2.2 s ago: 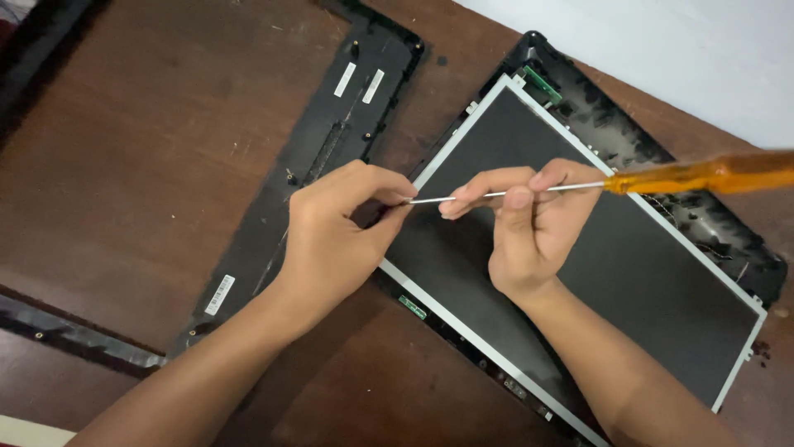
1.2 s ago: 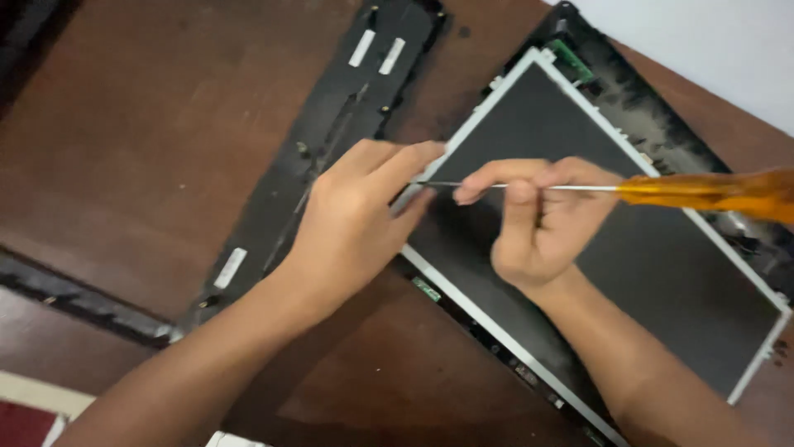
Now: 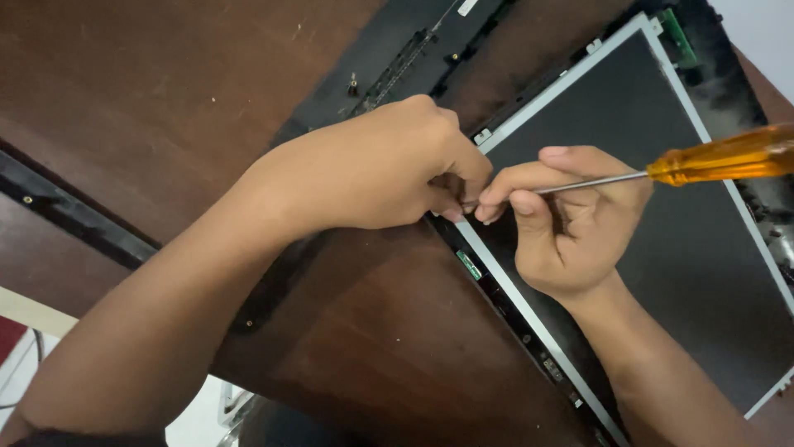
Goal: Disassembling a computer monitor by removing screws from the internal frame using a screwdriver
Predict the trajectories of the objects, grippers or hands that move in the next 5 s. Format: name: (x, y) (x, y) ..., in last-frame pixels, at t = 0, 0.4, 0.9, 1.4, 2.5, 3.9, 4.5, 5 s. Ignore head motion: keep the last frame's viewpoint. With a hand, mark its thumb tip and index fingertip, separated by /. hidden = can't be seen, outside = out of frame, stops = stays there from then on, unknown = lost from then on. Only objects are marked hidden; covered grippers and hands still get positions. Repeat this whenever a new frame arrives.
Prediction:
orange-handled screwdriver: (640, 175) (632, 179) (602, 190) (607, 191) (589, 191) outside outside outside
small black screw: hidden hidden hidden hidden hidden outside outside (785, 413)
left hand: (451, 202)/(459, 224) (448, 202)/(454, 226) (443, 207)/(459, 215) (451, 207)/(450, 232) (474, 199)/(474, 226) (409, 323)/(472, 296) (389, 333)/(419, 272) outside
right hand: (521, 187)/(540, 151) (497, 191)/(539, 173) (472, 204)/(484, 193) (468, 195)/(480, 189) (519, 215)/(494, 184) outside outside outside

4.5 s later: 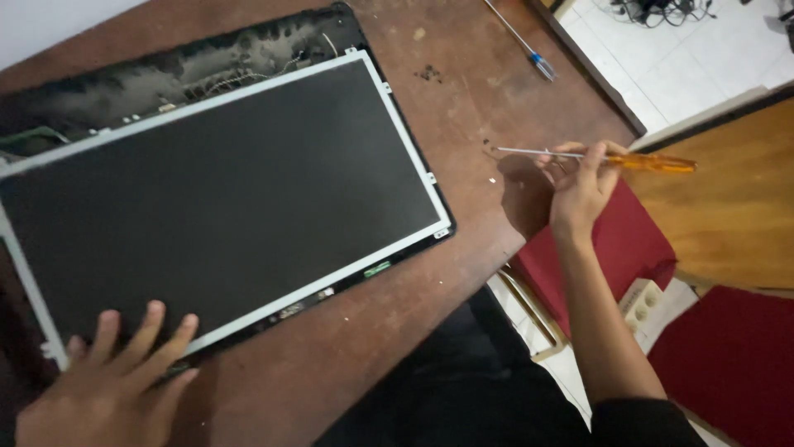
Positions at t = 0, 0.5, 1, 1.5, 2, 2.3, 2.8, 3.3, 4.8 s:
orange-handled screwdriver: (598, 158) (443, 87) (244, 164) (253, 201) (221, 222) (225, 223) (85, 232) outside outside
small black screw: (494, 148) (351, 151) (177, 287) (165, 286) (158, 283) (166, 276) (115, 272) hidden hidden
left hand: (199, 382)/(190, 324) (136, 324)/(134, 303) (91, 335)/(69, 324) (106, 310)/(93, 312) (86, 315)/(99, 314) (86, 318)/(104, 327) (83, 329)/outside outside/(1, 360) (9, 369)/(11, 367)
right hand: (598, 147)/(595, 149) (449, 68)/(434, 73) (245, 146)/(230, 159) (246, 190)/(251, 186) (202, 214)/(223, 205) (189, 245)/(215, 217) (64, 242)/(68, 221) outside outside

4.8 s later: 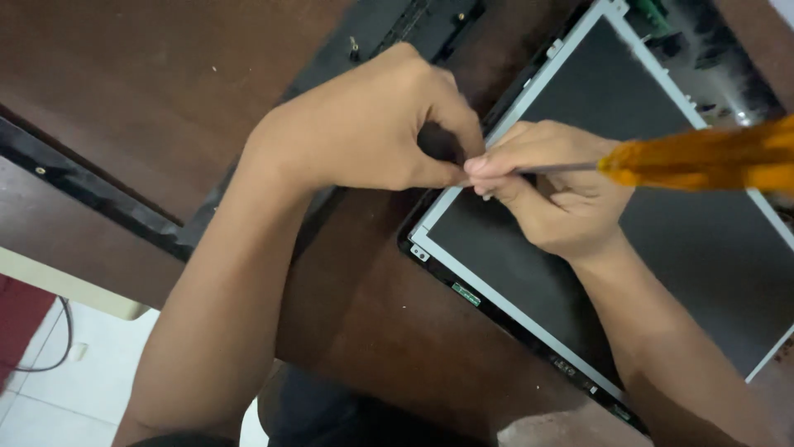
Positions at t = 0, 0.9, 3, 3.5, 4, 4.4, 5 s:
orange-handled screwdriver: (608, 165) (602, 170) outside outside outside outside outside
left hand: (474, 178)/(479, 181) (493, 196)/(479, 209) unknown
right hand: (476, 166)/(479, 168) (470, 172)/(522, 171) outside outside outside outside outside

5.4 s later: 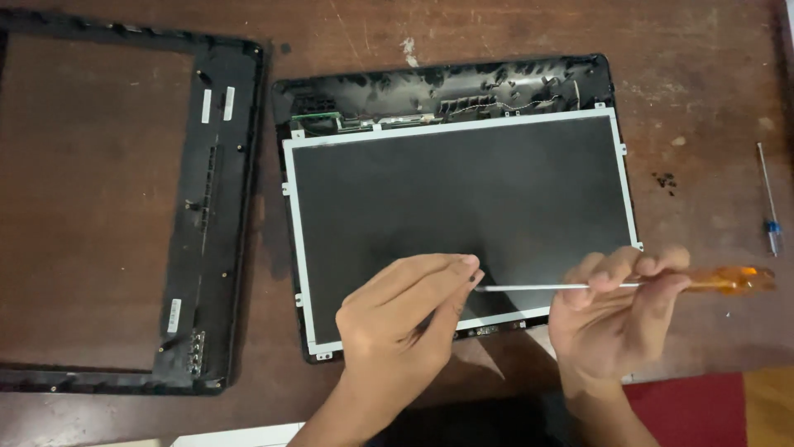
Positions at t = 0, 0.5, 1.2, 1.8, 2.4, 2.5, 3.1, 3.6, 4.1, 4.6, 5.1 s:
orange-handled screwdriver: (643, 284) (653, 300) (647, 306) (633, 311) (506, 216) (471, 174) (347, 81) (349, 75) (333, 90) (331, 91) (339, 105)
small black screw: (479, 288) (486, 263) (465, 267) (427, 287) (331, 274) (310, 236) (283, 199) (261, 190) (245, 196) stops
left hand: (470, 275)/(476, 272) (469, 269)/(477, 267) (461, 267)/(473, 263) (442, 265)/(449, 266) (366, 248)/(364, 250) (342, 223)/(341, 223) (300, 203)/(297, 195) (289, 209)/(280, 191) (290, 210)/(286, 198) (290, 210)/(287, 214) (282, 203)/(283, 203)
right hand: (675, 280)/(647, 272) (681, 305)/(657, 296) (675, 309)/(649, 297) (661, 313)/(642, 301) (476, 220)/(469, 221) (395, 197)/(397, 197) (293, 142)/(296, 151) (296, 129)/(306, 128) (287, 144)/(295, 141) (288, 147)/(293, 142) (276, 162)/(288, 176)

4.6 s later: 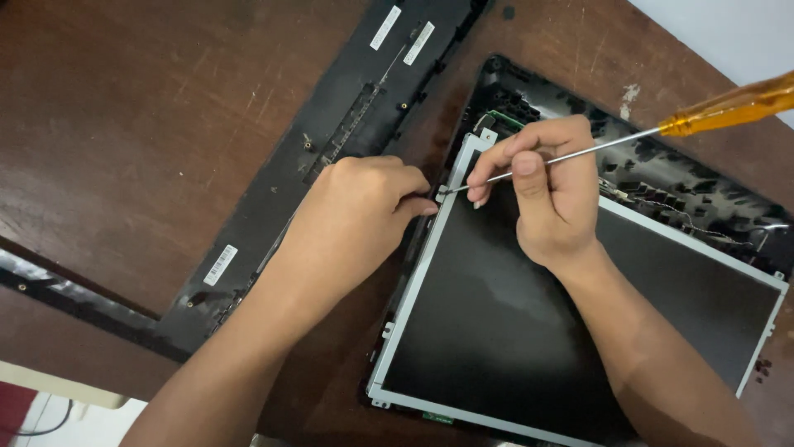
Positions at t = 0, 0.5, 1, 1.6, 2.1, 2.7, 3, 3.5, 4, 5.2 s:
orange-handled screwdriver: (648, 132) (644, 153) (619, 181) (561, 138) (553, 146) (516, 153) (495, 158) (487, 142) (514, 170) (517, 139)
left hand: (428, 202)/(419, 204) (440, 199)/(439, 197) (447, 198)/(450, 201) (456, 190)/(461, 182) (439, 179)/(453, 194) (446, 183)/(468, 179) (426, 176)/(451, 183) (436, 174)/(454, 187) (431, 176)/(458, 174) (434, 166)/(466, 196)
right hand: (524, 157)/(518, 147) (505, 170)/(472, 176) (492, 196)/(469, 188) (454, 183)/(463, 174) (450, 180)/(467, 179) (459, 172)/(460, 162) (455, 176)/(459, 170) (458, 170)/(466, 172) (457, 188)/(462, 172) (636, 124)/(602, 10)

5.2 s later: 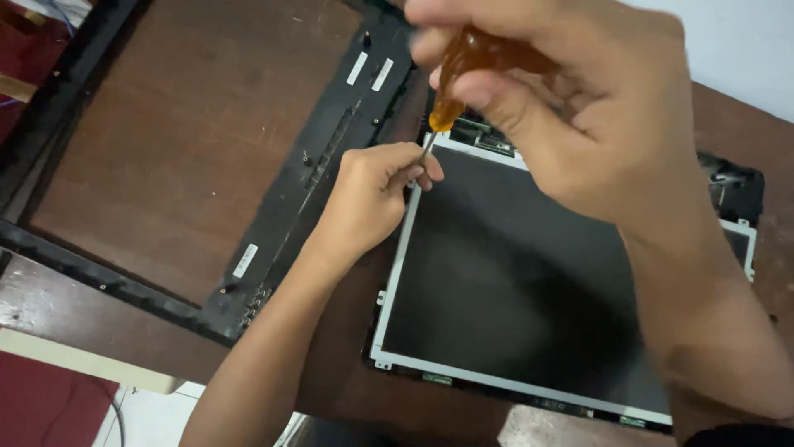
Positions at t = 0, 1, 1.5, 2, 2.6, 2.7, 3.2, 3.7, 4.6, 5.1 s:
orange-handled screwdriver: (440, 122) (642, 173) outside outside outside outside (620, 137) (522, 119) (537, 122) (536, 116)
small black screw: hidden hidden (744, 407) (744, 407) (728, 362) (685, 332) (441, 167) (410, 193) (439, 202) (425, 195)
left hand: (404, 164)/(432, 183) (421, 180)/(440, 159) (405, 187)/(392, 165) unknown
right hand: (455, 80)/(425, 26) (570, 188)/(647, 167) outside outside outside outside (714, 86)/(709, 114) (573, 49)/(580, 69) (577, 58)/(571, 77) (589, 47)/(581, 71)

